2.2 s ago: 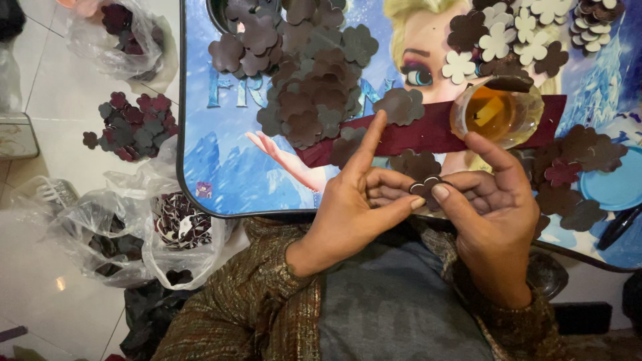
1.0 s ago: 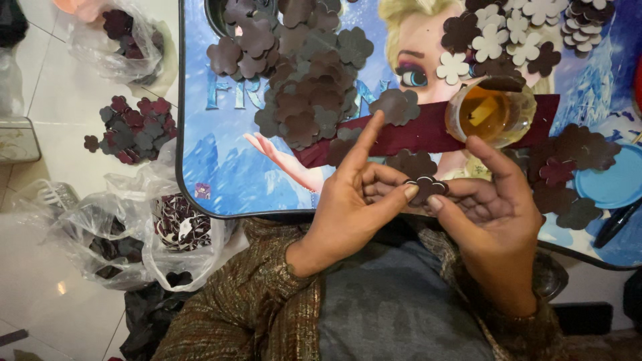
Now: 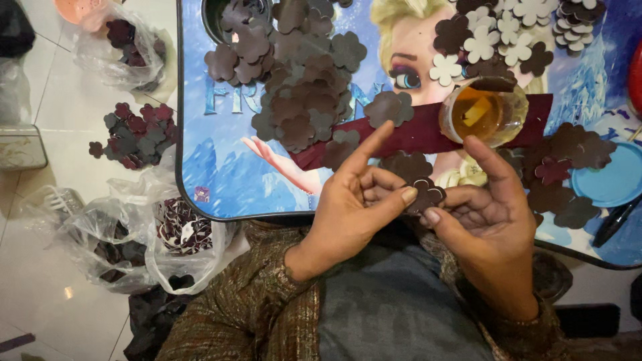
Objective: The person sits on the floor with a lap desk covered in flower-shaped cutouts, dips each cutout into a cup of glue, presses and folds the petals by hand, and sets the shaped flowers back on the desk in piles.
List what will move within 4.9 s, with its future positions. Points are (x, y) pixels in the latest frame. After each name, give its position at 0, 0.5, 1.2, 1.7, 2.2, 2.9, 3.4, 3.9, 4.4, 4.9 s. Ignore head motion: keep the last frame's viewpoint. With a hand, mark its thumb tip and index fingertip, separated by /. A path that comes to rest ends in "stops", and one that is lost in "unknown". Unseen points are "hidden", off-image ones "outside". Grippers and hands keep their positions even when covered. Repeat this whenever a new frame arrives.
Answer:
layered dark brown flower with white edges: (423, 196) (424, 199) (352, 54) (354, 43) hidden hidden hidden hidden hidden hidden
small brown flower cutout: hidden hidden hidden hidden (559, 68) (584, 131) (433, 193) (621, 210) (612, 210) (603, 210)
left hand: (409, 194)/(386, 125) (418, 215)/(408, 137) (341, 62)/outside (357, 98)/(353, 18) (366, 206)/(372, 152) (407, 207)/(421, 165) (418, 187)/(433, 157) (411, 179)/(415, 140) (411, 182)/(416, 143) (404, 186)/(410, 146)
right hand: (432, 213)/(472, 140) (439, 217)/(482, 141) (502, 202)/(548, 135) (586, 59)/outside (563, 72)/outside (630, 134)/outside (457, 209)/(534, 162) outside (578, 52)/outside (525, 31)/outside

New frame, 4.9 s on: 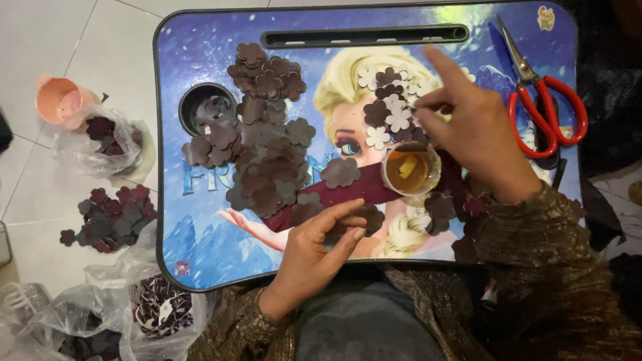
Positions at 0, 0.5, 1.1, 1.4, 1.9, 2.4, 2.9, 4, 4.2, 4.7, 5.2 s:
small brown flower cutout with white back: (414, 110) (360, 220) (351, 212) (352, 211) (352, 215) (351, 217) (351, 219) (355, 285) (369, 269) (372, 265) (315, 241)
left hand: (357, 235)/(357, 203) (354, 229)/(359, 200) (341, 215)/(345, 185) (340, 215)/(342, 181) (340, 218)/(342, 181) (337, 218)/(339, 182) (337, 220)/(338, 181) (344, 274)/(352, 223) (331, 254)/(335, 241) (291, 221)/(285, 204) (287, 231)/(289, 216)
right hand: (418, 114)/(429, 48) (369, 243)/(372, 224) (389, 197)/(408, 170) (392, 197)/(410, 171) (391, 238)/(406, 218) (367, 229)/(350, 216) (364, 232)/(349, 219) (372, 282)/(375, 239) (386, 277)/(397, 236) (386, 268)/(391, 228) (328, 240)/(316, 203)

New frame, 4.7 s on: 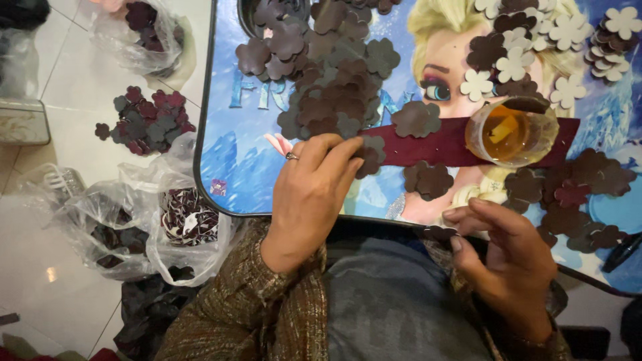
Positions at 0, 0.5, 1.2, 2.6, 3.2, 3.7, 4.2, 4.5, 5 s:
small brown flower cutout with white back: (437, 234) (384, 193) (409, 202) (420, 212) (419, 211) (425, 212) stops
large dark brown flower cutout: (368, 155) (370, 164) (370, 169) (420, 217) (418, 213) (423, 214) (427, 211) (427, 208) (428, 214)
left hand: (358, 163)/(358, 140) (351, 173)/(361, 156) (351, 177)/(349, 134) (408, 218)/(406, 155) (410, 216)/(401, 150) (414, 216)/(400, 148) (416, 217)/(404, 148) (416, 210)/(399, 142) (423, 224)/(418, 153)
right hand: (452, 241)/(478, 198) (397, 195)/(400, 147) (429, 207)/(460, 159) (434, 222)/(455, 165) (434, 222)/(455, 170) (439, 221)/(463, 167) (433, 222)/(457, 167) (430, 230)/(466, 162) (445, 221)/(480, 156)

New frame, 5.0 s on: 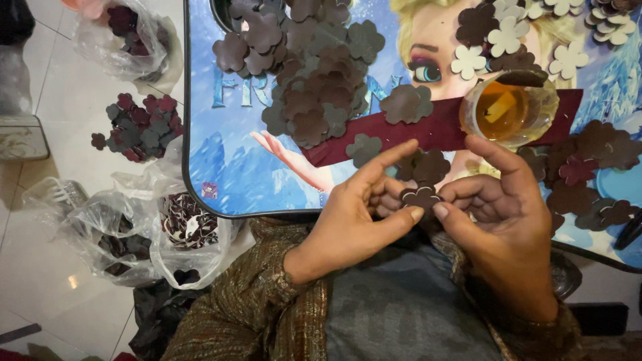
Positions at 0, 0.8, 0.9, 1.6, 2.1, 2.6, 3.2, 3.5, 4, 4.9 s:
small brown flower cutout with white back: (422, 201) (425, 195) (425, 195) (432, 195) (431, 198) (430, 215) outside hidden hidden hidden
large dark brown flower cutout: (422, 204) (425, 198) (425, 198) (432, 197) (431, 201) (430, 219) outside hidden hidden hidden
left hand: (417, 214)/(408, 140) (412, 203)/(398, 135) (412, 203)/(396, 134) (413, 205)/(396, 134) (418, 207)/(404, 138) (420, 230)/(418, 146) outside (320, 12)/outside (304, 85)/(305, 60) (377, 172)/(374, 149)
right hand: (440, 210)/(473, 138) (436, 208)/(469, 138) (436, 208)/(468, 138) (442, 203)/(476, 133) (443, 207)/(475, 138) (444, 219)/(480, 147) (508, 220)/(561, 151) (497, 230)/(536, 171) (465, 252)/(501, 206) (510, 183)/(555, 147)

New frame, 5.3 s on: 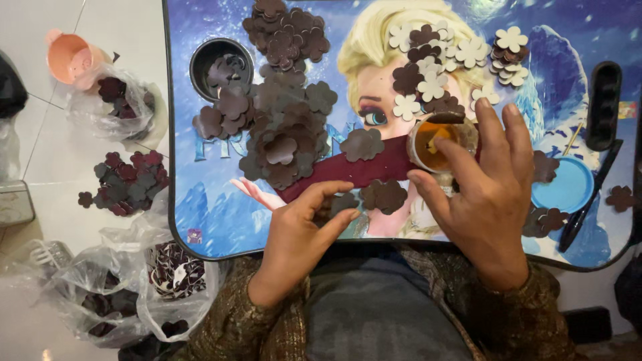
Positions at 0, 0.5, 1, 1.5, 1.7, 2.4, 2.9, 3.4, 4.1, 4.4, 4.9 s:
gray-brown flower cutout: (344, 205) (350, 198) (372, 199) hidden hidden hidden (331, 190) stops
small brown flower cutout with white back: (485, 95) (485, 95) (485, 95) (485, 95) (485, 95) (516, 101) (423, 279) (429, 260) (423, 249) (415, 248) (406, 248)
left hand: (353, 216)/(347, 188) (342, 203)/(346, 184) (348, 204)/(350, 164) (335, 213)/(343, 182) (332, 207)/(344, 187) (352, 209)/(352, 191) (439, 310)/(449, 277) (456, 268)/(468, 258) (449, 251)/(457, 242) (437, 248)/(445, 240) (423, 247)/(432, 238)
right hand: (413, 173)/(441, 141) (418, 173)/(447, 143) (418, 236)/(432, 213) (488, 203)/(488, 179) (538, 133)/(578, 81) (538, 103)/(571, 51) (463, 299)/(511, 262) (489, 314)/(555, 288) outside outside outside

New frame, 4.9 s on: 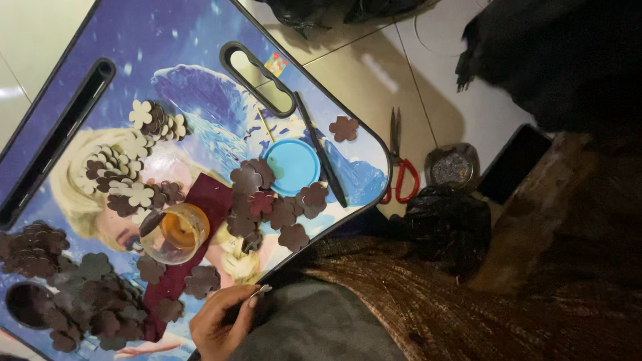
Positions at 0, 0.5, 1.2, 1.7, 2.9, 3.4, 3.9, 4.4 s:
gray-brown flower cutout: (171, 310) (171, 310) (171, 310) (171, 310) (171, 310) (171, 310) (171, 310) (156, 321)
small brown flower cutout with white back: (263, 290) (258, 294) outside outside outside outside outside (169, 341)
black plastic bag: (557, 65) (384, 65) hidden hidden hidden hidden hidden hidden
left hand: (251, 298)/(246, 290) (246, 302)/(243, 294) outside/(5, 349) outside outside/(49, 346) outside/(93, 336) outside/(146, 339) outside
right hand: (539, 31)/outside (458, 109)/(473, 24) outside outside outside (146, 349)/(116, 354) (181, 360)/outside (192, 327)/(126, 328)

